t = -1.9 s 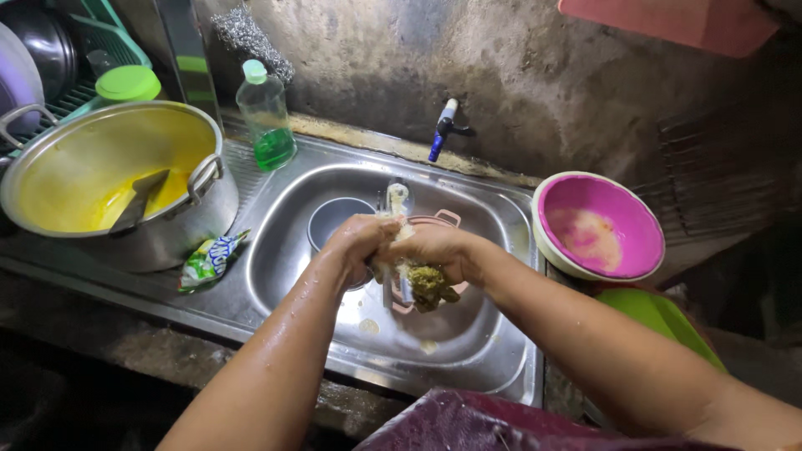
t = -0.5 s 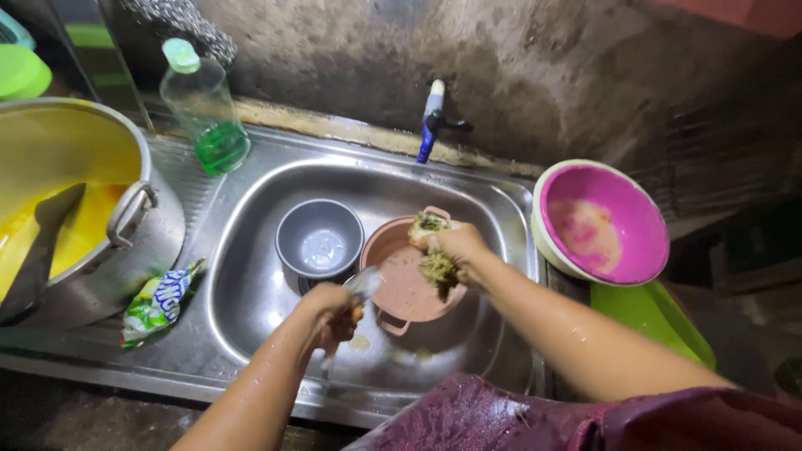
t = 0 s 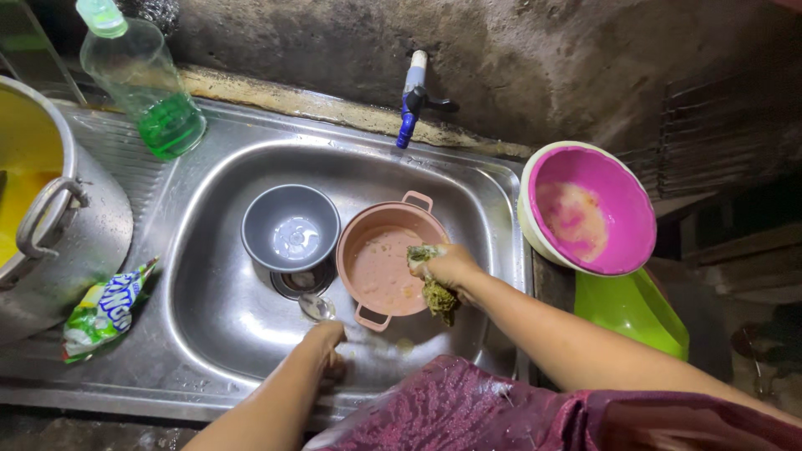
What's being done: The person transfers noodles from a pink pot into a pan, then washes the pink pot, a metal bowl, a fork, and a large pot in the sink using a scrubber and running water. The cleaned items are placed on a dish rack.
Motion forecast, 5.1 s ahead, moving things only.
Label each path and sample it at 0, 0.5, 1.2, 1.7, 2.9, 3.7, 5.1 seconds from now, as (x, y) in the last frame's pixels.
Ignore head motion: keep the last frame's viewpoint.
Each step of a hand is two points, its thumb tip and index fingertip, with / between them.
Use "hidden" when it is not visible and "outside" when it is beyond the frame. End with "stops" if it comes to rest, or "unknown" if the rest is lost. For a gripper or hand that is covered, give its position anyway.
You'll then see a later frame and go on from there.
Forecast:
green scrubber: (434, 283) (428, 277) (340, 197) (362, 233) (390, 221) (412, 100) (365, 214)
gray metal bowl: (291, 229) (285, 215) (351, 220) (375, 257) (401, 281) (380, 324) (357, 324)
metal spoon and fork: (320, 318) (337, 330) stops
left hand: (343, 330)/(346, 331) (275, 252)/(268, 256) (323, 237)/(312, 207) (308, 199)/(339, 201) (332, 199)/(338, 188) (290, 197)/(324, 202) (313, 188)/(331, 200)
right hand: (414, 271)/(415, 264) (408, 256)/(408, 253) (324, 207)/(341, 193) (369, 240)/(372, 231) (396, 238)/(386, 226) (391, 151)/(399, 124) (360, 244)/(365, 203)

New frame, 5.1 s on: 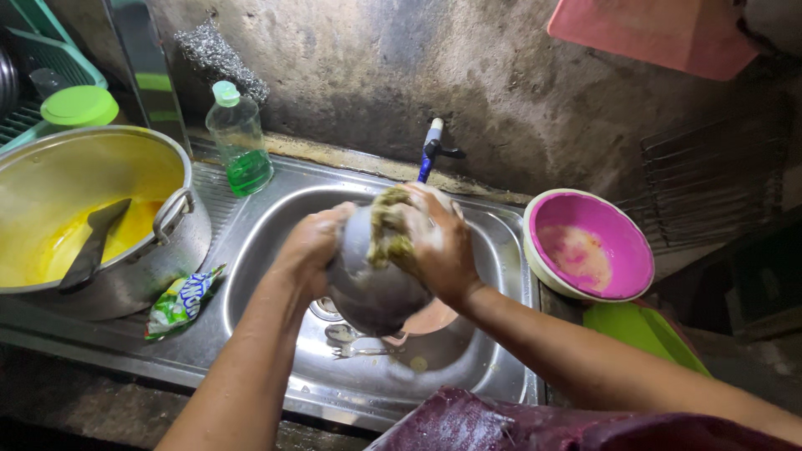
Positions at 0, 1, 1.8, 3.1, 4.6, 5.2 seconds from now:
green scrubber: (392, 228) (570, 219) (589, 263) (559, 260) (417, 237) (437, 233)
pink two-handled pot: (429, 311) (429, 311) (431, 289) (402, 263) (431, 283) (412, 232)
gray metal bowl: (380, 269) (317, 335) (340, 320) (314, 331) stops
left hand: (356, 208)/(368, 216) (362, 348)/(355, 345) (355, 310)/(330, 292) (364, 260)/(367, 257) (400, 232)/(411, 249) (374, 226)/(385, 227)
right hand: (386, 237)/(391, 208) (579, 187)/(564, 190) (464, 314)/(462, 308) (554, 263)/(561, 237) (420, 213)/(417, 201) (449, 246)/(440, 221)

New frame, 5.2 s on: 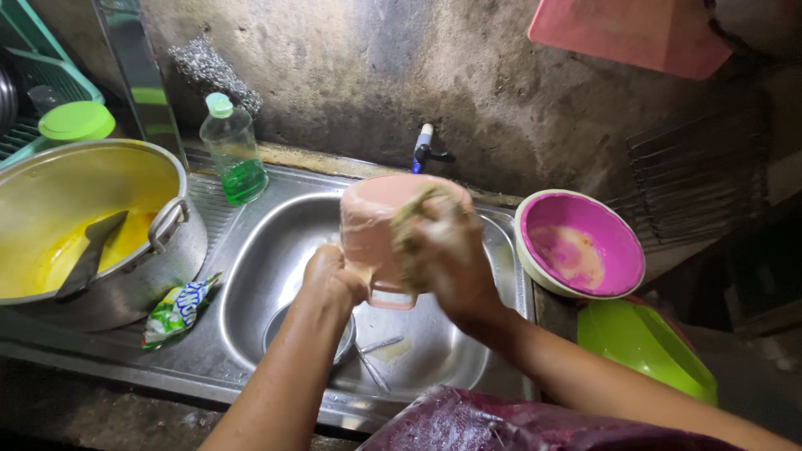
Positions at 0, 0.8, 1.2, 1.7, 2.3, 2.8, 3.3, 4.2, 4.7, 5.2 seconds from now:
green scrubber: (416, 232) (380, 214) (433, 199) (361, 226) (418, 177) (426, 187) (388, 228) (378, 225) (370, 223) (425, 201)
pink two-handled pot: (395, 233) (380, 267) (388, 253) (401, 301) (409, 245) (396, 233) (409, 213) (433, 221) (444, 257) (420, 261)
left hand: (360, 230)/(372, 230) (346, 198)/(354, 217) (331, 210)/(346, 213) (364, 221)/(363, 241) (331, 194)/(343, 212) (367, 265)/(375, 251) (377, 260)/(370, 231) (389, 262)/(363, 207) (378, 283)/(372, 229) (377, 276)/(369, 220)
right hand: (427, 243)/(418, 219) (379, 258)/(370, 239) (429, 207)/(425, 186) (376, 205)/(365, 204) (434, 148)/(436, 135) (404, 149)/(403, 158) (378, 225)/(385, 211) (387, 261)/(410, 260) (370, 212)/(356, 197) (417, 182)/(420, 173)

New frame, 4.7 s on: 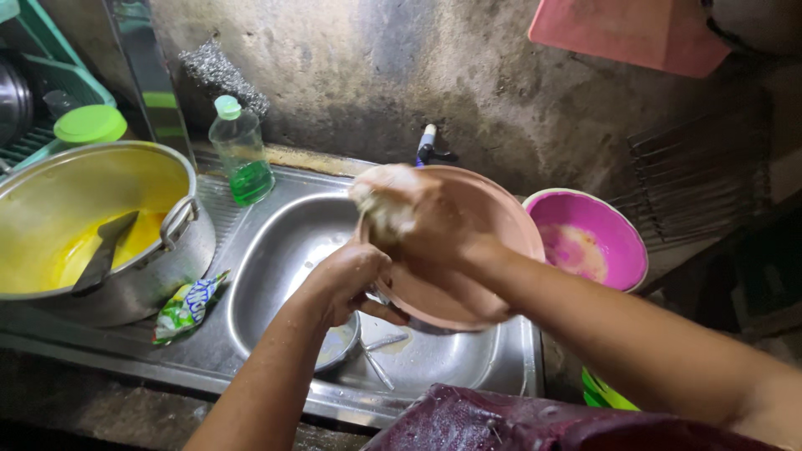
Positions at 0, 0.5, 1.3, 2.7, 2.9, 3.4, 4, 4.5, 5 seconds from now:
green scrubber: (380, 213) (430, 196) (415, 208) (395, 281) (436, 223) (548, 240) (535, 219) (519, 194) (519, 194)
pink two-handled pot: (451, 248) (428, 251) (440, 269) (435, 246) (419, 248) (400, 264) (409, 244) (437, 236) (440, 224)
left hand: (387, 273)/(381, 222) (387, 265)/(378, 212) (384, 243)/(390, 211) (374, 207)/(377, 191) (359, 216)/(362, 214) (363, 264)/(359, 259) (377, 269)/(368, 251) (404, 257)/(399, 238) (404, 246)/(398, 229)
right hand: (380, 203)/(366, 189) (424, 177)/(426, 169) (413, 180)/(407, 166) (389, 283)/(390, 276) (460, 211)/(435, 216) (565, 213)/(561, 212) (437, 171)/(441, 174) (429, 234)/(427, 222) (406, 226)/(403, 225)

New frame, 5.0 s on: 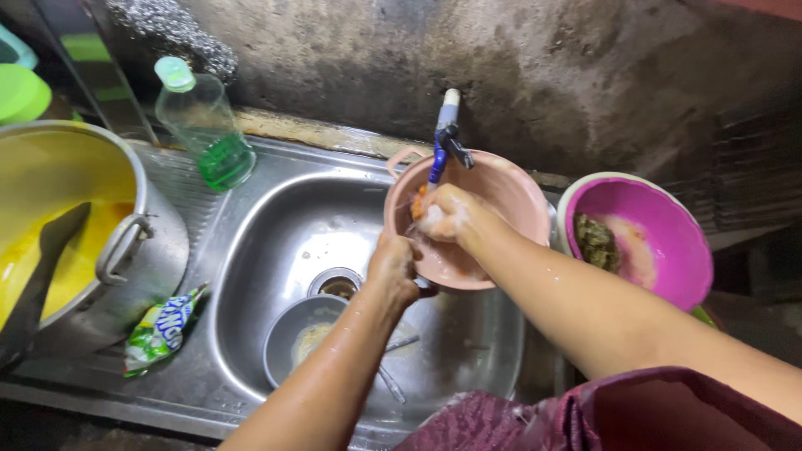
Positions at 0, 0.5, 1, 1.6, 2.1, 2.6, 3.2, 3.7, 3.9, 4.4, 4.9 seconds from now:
pink two-handled pot: (467, 219) (440, 220) (439, 222) (435, 227) (440, 230) (447, 230) (449, 231) (421, 246) (422, 236) (435, 245) (433, 268)
black faucet handle: (457, 149) (469, 147) (478, 142) (476, 146) (476, 146) (476, 146) (470, 148) (478, 148) stops
left hand: (422, 250)/(413, 220) (404, 252)/(395, 226) (399, 255)/(389, 229) (399, 258)/(390, 228) (395, 254)/(392, 222) (396, 258)/(391, 223) (400, 262)/(393, 224) (388, 202)/(396, 198) (432, 200)/(421, 194) (454, 196)/(425, 171) (423, 194)/(401, 207)
right hand: (421, 203)/(417, 201) (457, 177)/(459, 167) (488, 148)/(485, 137) (478, 187)/(474, 178) (445, 274)/(446, 270) (455, 212)/(444, 210) (480, 159)/(479, 150) (412, 228)/(407, 233) (466, 195)/(448, 189) (492, 206)/(471, 208) (435, 192)/(443, 202)

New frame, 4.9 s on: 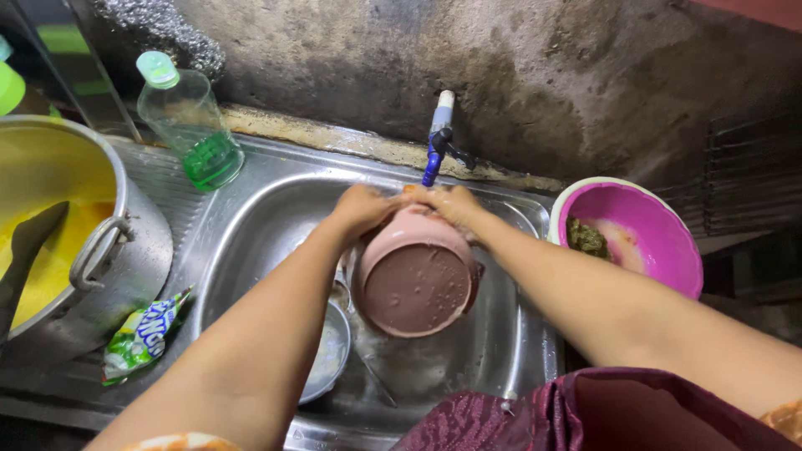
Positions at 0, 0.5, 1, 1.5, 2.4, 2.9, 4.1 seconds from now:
pink two-handled pot: (414, 273) (411, 256) (387, 255) (356, 227) (399, 257) (441, 247) (452, 216)
left hand: (402, 198)/(380, 211) (344, 229)/(357, 244) (307, 236)/(331, 255) (322, 265)/(342, 252) (355, 196)/(369, 214) (383, 234)/(393, 232) (409, 241)/(403, 234)
right hand: (414, 195)/(422, 205) (423, 194)/(424, 195) (446, 201)/(428, 208) (422, 180)/(412, 196) (437, 199)/(431, 218) (403, 234)/(408, 228) (481, 249)/(473, 241)

